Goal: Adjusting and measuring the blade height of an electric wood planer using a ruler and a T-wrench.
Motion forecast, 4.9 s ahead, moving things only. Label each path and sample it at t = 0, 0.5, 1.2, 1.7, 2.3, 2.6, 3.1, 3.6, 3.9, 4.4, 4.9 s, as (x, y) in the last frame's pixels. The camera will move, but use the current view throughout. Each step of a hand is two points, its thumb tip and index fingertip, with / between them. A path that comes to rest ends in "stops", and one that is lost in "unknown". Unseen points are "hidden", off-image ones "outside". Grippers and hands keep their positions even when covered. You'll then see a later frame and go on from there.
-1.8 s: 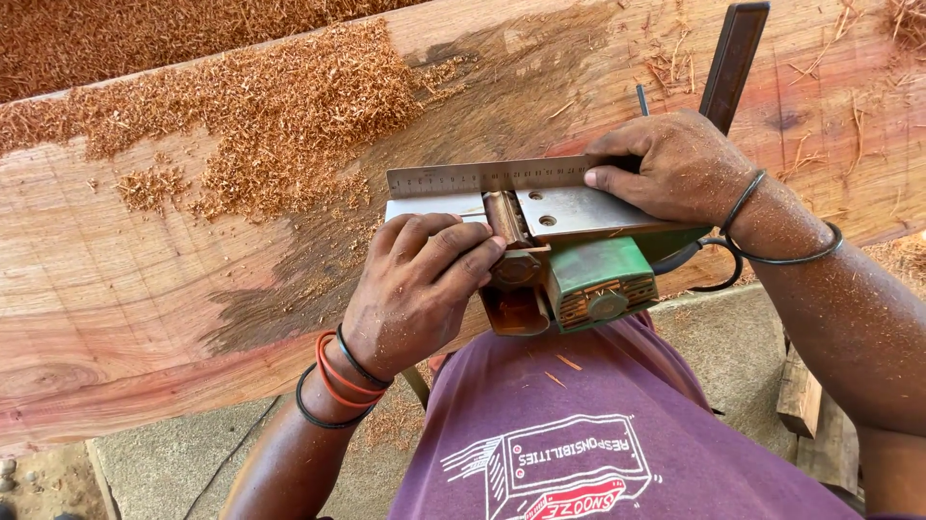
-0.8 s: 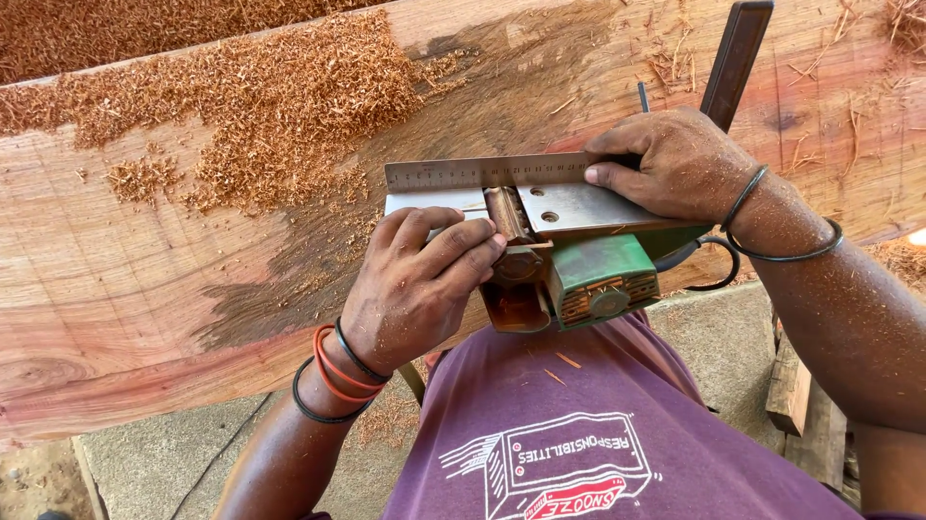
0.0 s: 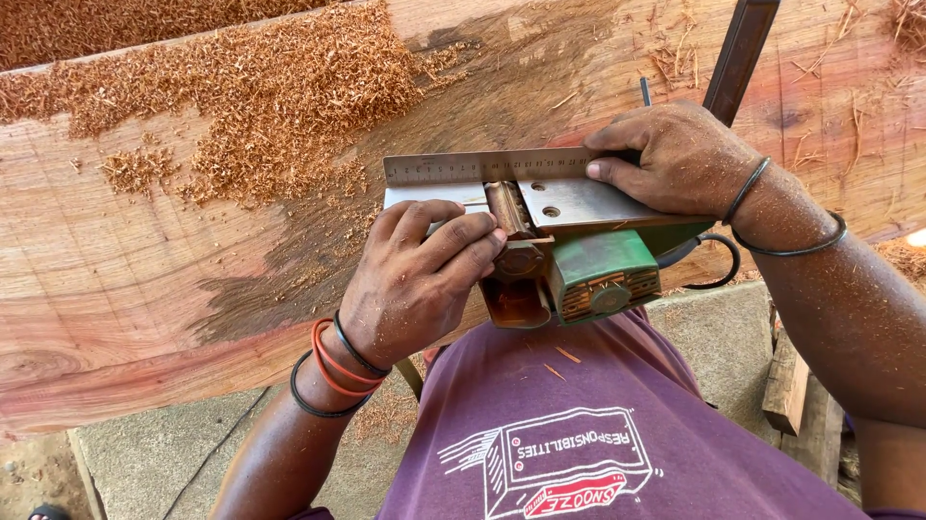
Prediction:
steel try square ruler with black handle: (564, 163) (565, 162) (564, 164) (565, 165) (565, 164) (565, 164) (566, 164) (590, 159) (594, 186) (587, 196) (582, 197)
left hand: (477, 265)/(503, 235) (478, 274)/(498, 256) (476, 279)/(500, 258) (478, 281)/(502, 259) (475, 281)/(499, 260) (476, 272)/(493, 254) (479, 272)/(501, 233) (484, 279)/(515, 223) (485, 276)/(513, 228) (479, 277)/(503, 225) (478, 276)/(501, 227)
right hand: (594, 173)/(591, 147) (594, 173)/(590, 147) (594, 173)/(592, 150) (595, 174)/(591, 150) (594, 174)/(592, 151) (594, 174)/(591, 149) (594, 176)/(593, 150) (621, 172)/(620, 148) (632, 196)/(623, 166) (625, 207)/(615, 167) (622, 209)/(608, 162)

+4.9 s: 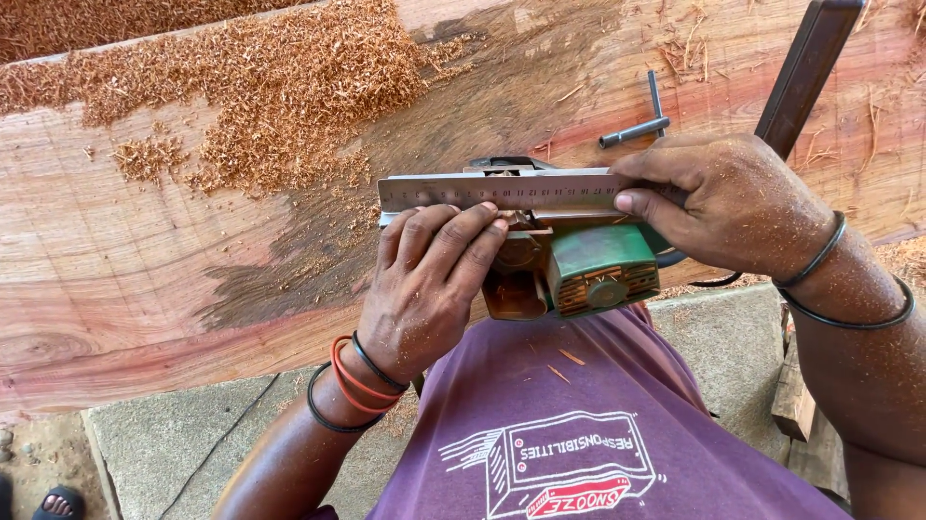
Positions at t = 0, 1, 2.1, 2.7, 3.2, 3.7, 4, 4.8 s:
right hand: (622, 205)/(609, 157) (621, 204)/(608, 160) (620, 207)/(613, 168) (620, 207)/(609, 166) (621, 208)/(615, 170) (620, 206)/(613, 168) (620, 206)/(616, 169) (634, 195)/(632, 161)

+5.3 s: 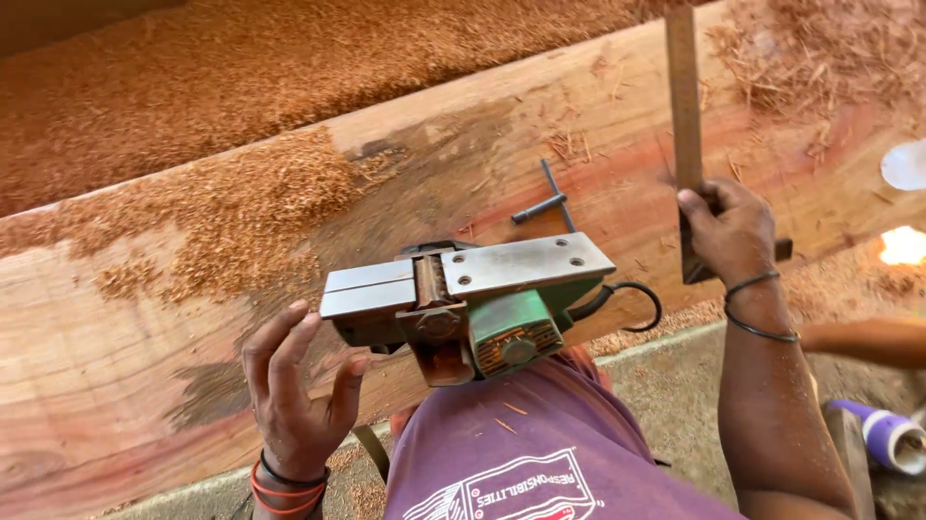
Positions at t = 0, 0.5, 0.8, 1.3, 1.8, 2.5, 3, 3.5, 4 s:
steel try square ruler with black handle: (689, 159) (613, 126) (579, 144) (589, 148) (593, 171) (152, 36) outside outside outside
metal T-wrench: (550, 202) (550, 202) (550, 202) (618, 126) (634, 188) (269, 84) outside (72, 199) (210, 408)
left hand: (365, 353)/(313, 318) (296, 388)/(241, 368) (283, 381)/(227, 365) (256, 389)/(212, 369) (264, 376)/(233, 355) (287, 366)/(255, 357) unknown
right hand: (684, 194)/(692, 193) (614, 162)/(623, 150) (575, 181)/(581, 146) (618, 141)/(628, 127) (607, 213)/(625, 185) (203, 48)/(185, 4) outside (17, 186)/(71, 176) (242, 391)/(227, 384)

